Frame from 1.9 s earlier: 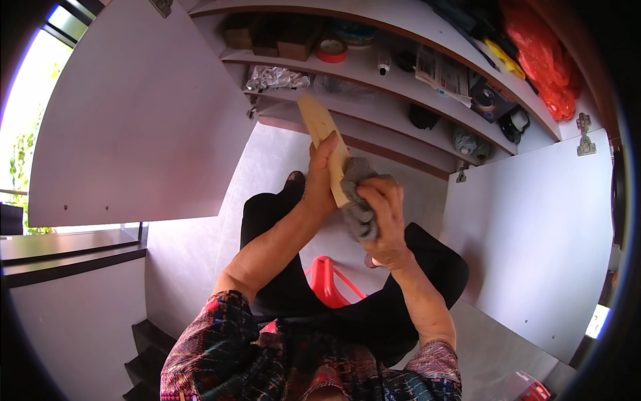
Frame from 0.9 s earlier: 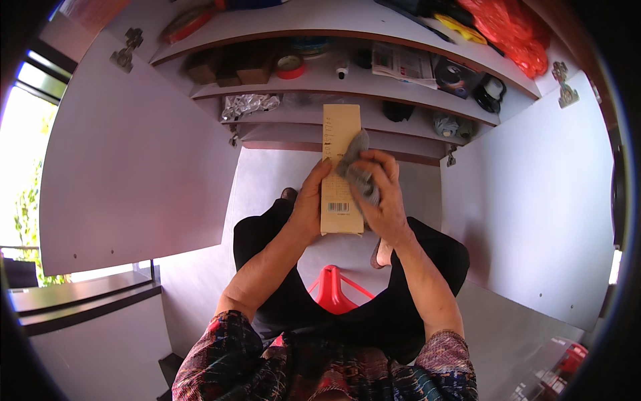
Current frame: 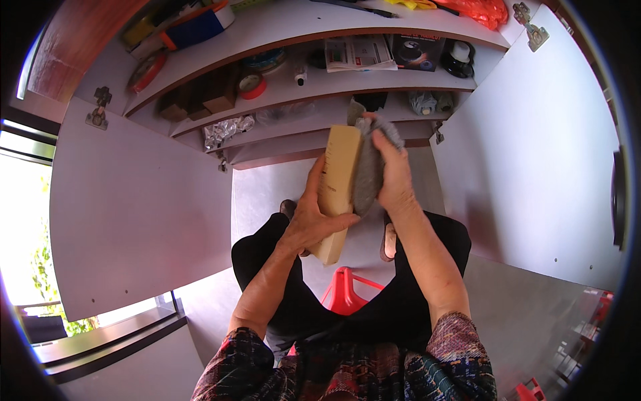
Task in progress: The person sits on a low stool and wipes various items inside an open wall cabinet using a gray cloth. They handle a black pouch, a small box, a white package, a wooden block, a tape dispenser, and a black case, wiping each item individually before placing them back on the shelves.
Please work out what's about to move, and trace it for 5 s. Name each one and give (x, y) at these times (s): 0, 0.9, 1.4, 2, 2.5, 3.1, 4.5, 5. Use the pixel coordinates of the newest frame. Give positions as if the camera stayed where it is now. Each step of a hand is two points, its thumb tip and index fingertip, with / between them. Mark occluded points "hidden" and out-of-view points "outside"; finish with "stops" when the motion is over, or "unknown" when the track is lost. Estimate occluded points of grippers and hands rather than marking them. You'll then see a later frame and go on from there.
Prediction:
gray cloth: (371, 160) (345, 248) (364, 177) (355, 221) (386, 192) (383, 191) (392, 183) (379, 186)
long yellow cardboard box: (337, 190) (290, 175) (341, 192) (333, 189) (363, 158) (335, 110) (372, 51) (372, 51)
left hand: (356, 218)/(326, 155) (300, 167)/(278, 158) (348, 210)/(334, 163) (342, 201)/(313, 159) (338, 202)/(339, 196) (314, 159)/(317, 154) (303, 87)/(280, 90) (262, 91)/(251, 87)
right hand: (377, 131)/(368, 118) (323, 210)/(324, 212) (364, 150)/(359, 139) (340, 174)/(334, 172) (378, 140)/(374, 137) (379, 154)/(370, 158) (397, 146)/(386, 145) (380, 150)/(372, 147)

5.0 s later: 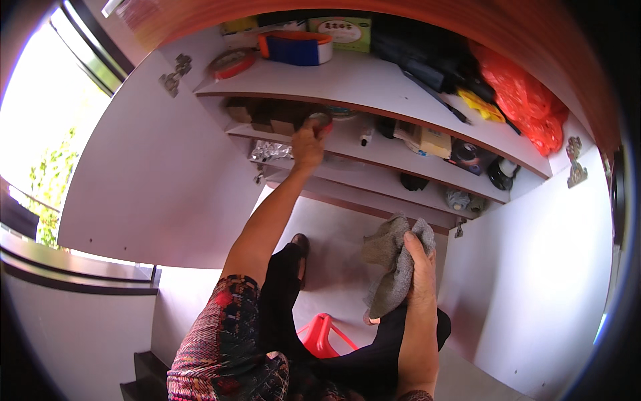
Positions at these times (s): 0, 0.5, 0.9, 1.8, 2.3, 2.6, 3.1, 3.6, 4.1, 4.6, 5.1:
gray cloth: (395, 263) (391, 260) (384, 257) (407, 235) (397, 245) (401, 236) (393, 242) (375, 251) (375, 254) (404, 249) (383, 270)
blue and orange tape dispenser: (295, 48) (295, 48) (295, 48) (319, 92) (358, 239) (373, 249) (363, 260) (349, 225) (348, 238) (345, 241) (354, 248)
left hand: (324, 132)/(317, 123) (323, 136)/(311, 124) (297, 80)/(288, 59) (339, 130)/(329, 106) (370, 268)/(376, 251) (369, 271)/(371, 255) (356, 277)/(359, 262) (330, 200)/(339, 195) (340, 208)/(345, 199) (349, 217)/(355, 207) (353, 216)/(359, 208)
right hand: (408, 234)/(402, 227) (406, 232)/(400, 223) (397, 228)/(391, 219) (425, 218)/(422, 206) (386, 240)/(394, 223) (395, 224)/(399, 216) (387, 233)/(384, 221) (382, 229)/(384, 217) (382, 268)/(369, 239) (367, 258)/(358, 241) (385, 258)/(383, 236)

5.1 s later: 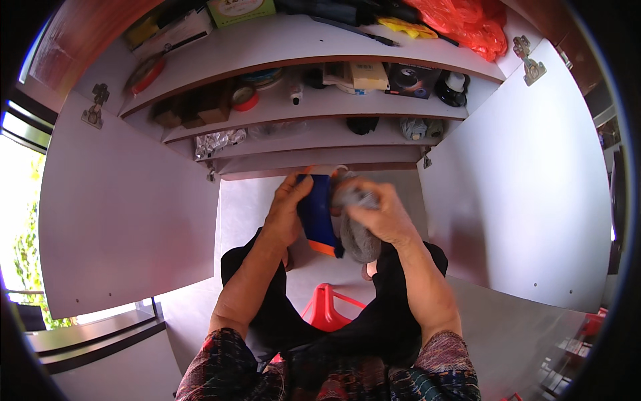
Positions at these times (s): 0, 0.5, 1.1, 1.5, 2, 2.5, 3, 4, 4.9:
gray cloth: (357, 223) (329, 182) (302, 220) (352, 202) (347, 191) (322, 202) (344, 209) (350, 201) (303, 226)
blue and orange tape dispenser: (320, 211) (323, 228) (295, 193) (287, 192) (299, 196) (321, 232) (310, 209) (310, 206) (281, 200)
left hand: (308, 178)/(312, 168) (312, 184)/(326, 182) (272, 179)/(287, 177) (244, 175)/(259, 169) (265, 172)/(274, 172) (301, 184)/(316, 183) (272, 169)/(297, 181) (292, 183)/(298, 171) (284, 177)/(303, 155)
right hand: (355, 210)/(345, 188) (343, 193)/(333, 174) (324, 242)/(303, 234) (355, 218)/(343, 200) (351, 210)/(340, 194) (328, 203)/(315, 185) (333, 186)/(333, 169) (343, 183)/(349, 164) (314, 251)/(303, 220)

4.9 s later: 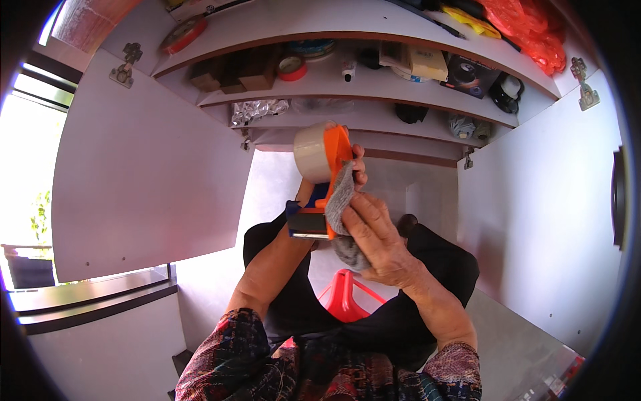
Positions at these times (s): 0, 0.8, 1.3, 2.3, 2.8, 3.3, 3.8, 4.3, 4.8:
gray cloth: (343, 213) (394, 183) (405, 235) (382, 190) (389, 248) (409, 229) (403, 233) (389, 228) (408, 205)
blue and orange tape dispenser: (320, 180) (337, 210) (337, 216) (333, 213) (338, 211) (330, 207) (348, 209) (352, 203) (356, 221)
left hand: (327, 156)/(350, 135) (359, 168)/(369, 158) (360, 177)/(375, 168) (367, 185)/(375, 162) (355, 179)/(373, 169) (341, 171)/(369, 158) (358, 179)/(373, 171) (355, 171)/(367, 164) (366, 194)/(377, 173)
right hand: (349, 240)/(344, 206) (387, 206)/(376, 176) (414, 243)/(389, 222) (380, 213)/(376, 177) (373, 236)/(364, 213) (404, 226)/(391, 192) (399, 231)/(384, 200) (392, 243)/(380, 209) (404, 208)/(396, 179)

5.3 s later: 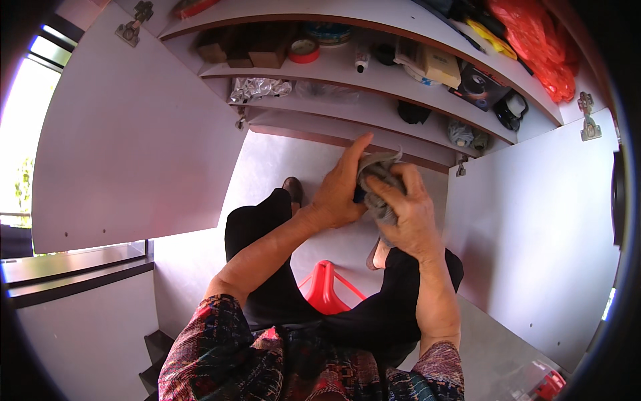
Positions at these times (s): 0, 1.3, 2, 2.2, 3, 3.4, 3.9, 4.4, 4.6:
gray cloth: (379, 185) (392, 181) (377, 235) (397, 220) (414, 199) (394, 197) (398, 197) (393, 196) (392, 194)
blue and orange tape dispenser: (359, 192) (370, 178) (375, 170) (363, 166) (324, 101) outside outside outside outside
left hand: (372, 198)/(366, 138) (377, 172)/(372, 144) (373, 181)/(369, 144) (364, 166)/(356, 132) (253, 97)/(281, 77) outside outside outside outside
right hand: (379, 208)/(376, 178) (391, 203)/(381, 175) (368, 213)/(368, 187) (393, 202)/(395, 179) (408, 187)/(416, 165) (389, 196)/(396, 168) (392, 199)/(400, 170) (387, 194)/(393, 167) (387, 193)/(393, 166)

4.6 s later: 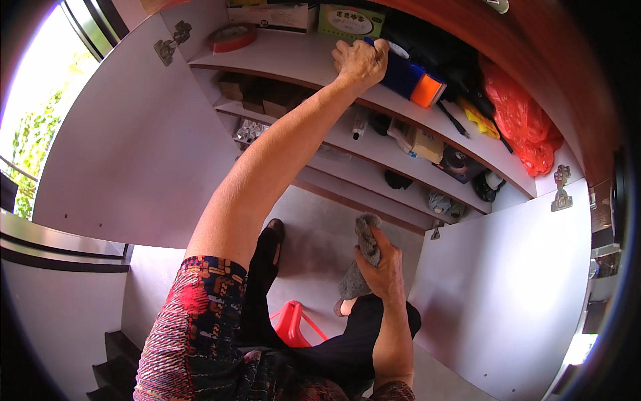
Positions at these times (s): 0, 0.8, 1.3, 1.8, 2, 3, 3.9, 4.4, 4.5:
gray cloth: (364, 251) (357, 244) (357, 242) (402, 233) (337, 242) (351, 228) (390, 282) (379, 226) (361, 223)
flat black case: hidden hidden (330, 24) (304, 170) (331, 206) (330, 271) (333, 257) (339, 240) (335, 230)
left hand: (382, 44)/(362, 53) outside outside (288, 152)/(299, 144) (317, 187)/(327, 181) (343, 253)/(350, 224) (332, 261)/(349, 236) (335, 214)/(353, 219) (328, 202)/(350, 214)
right hand: (359, 249)/(368, 226) (352, 243)/(361, 221) (352, 242)/(361, 220) (403, 232)/(421, 211) (331, 269)/(334, 239) (340, 233)/(342, 213) (401, 223)/(388, 221) (372, 221)/(393, 189) (338, 243)/(361, 206)

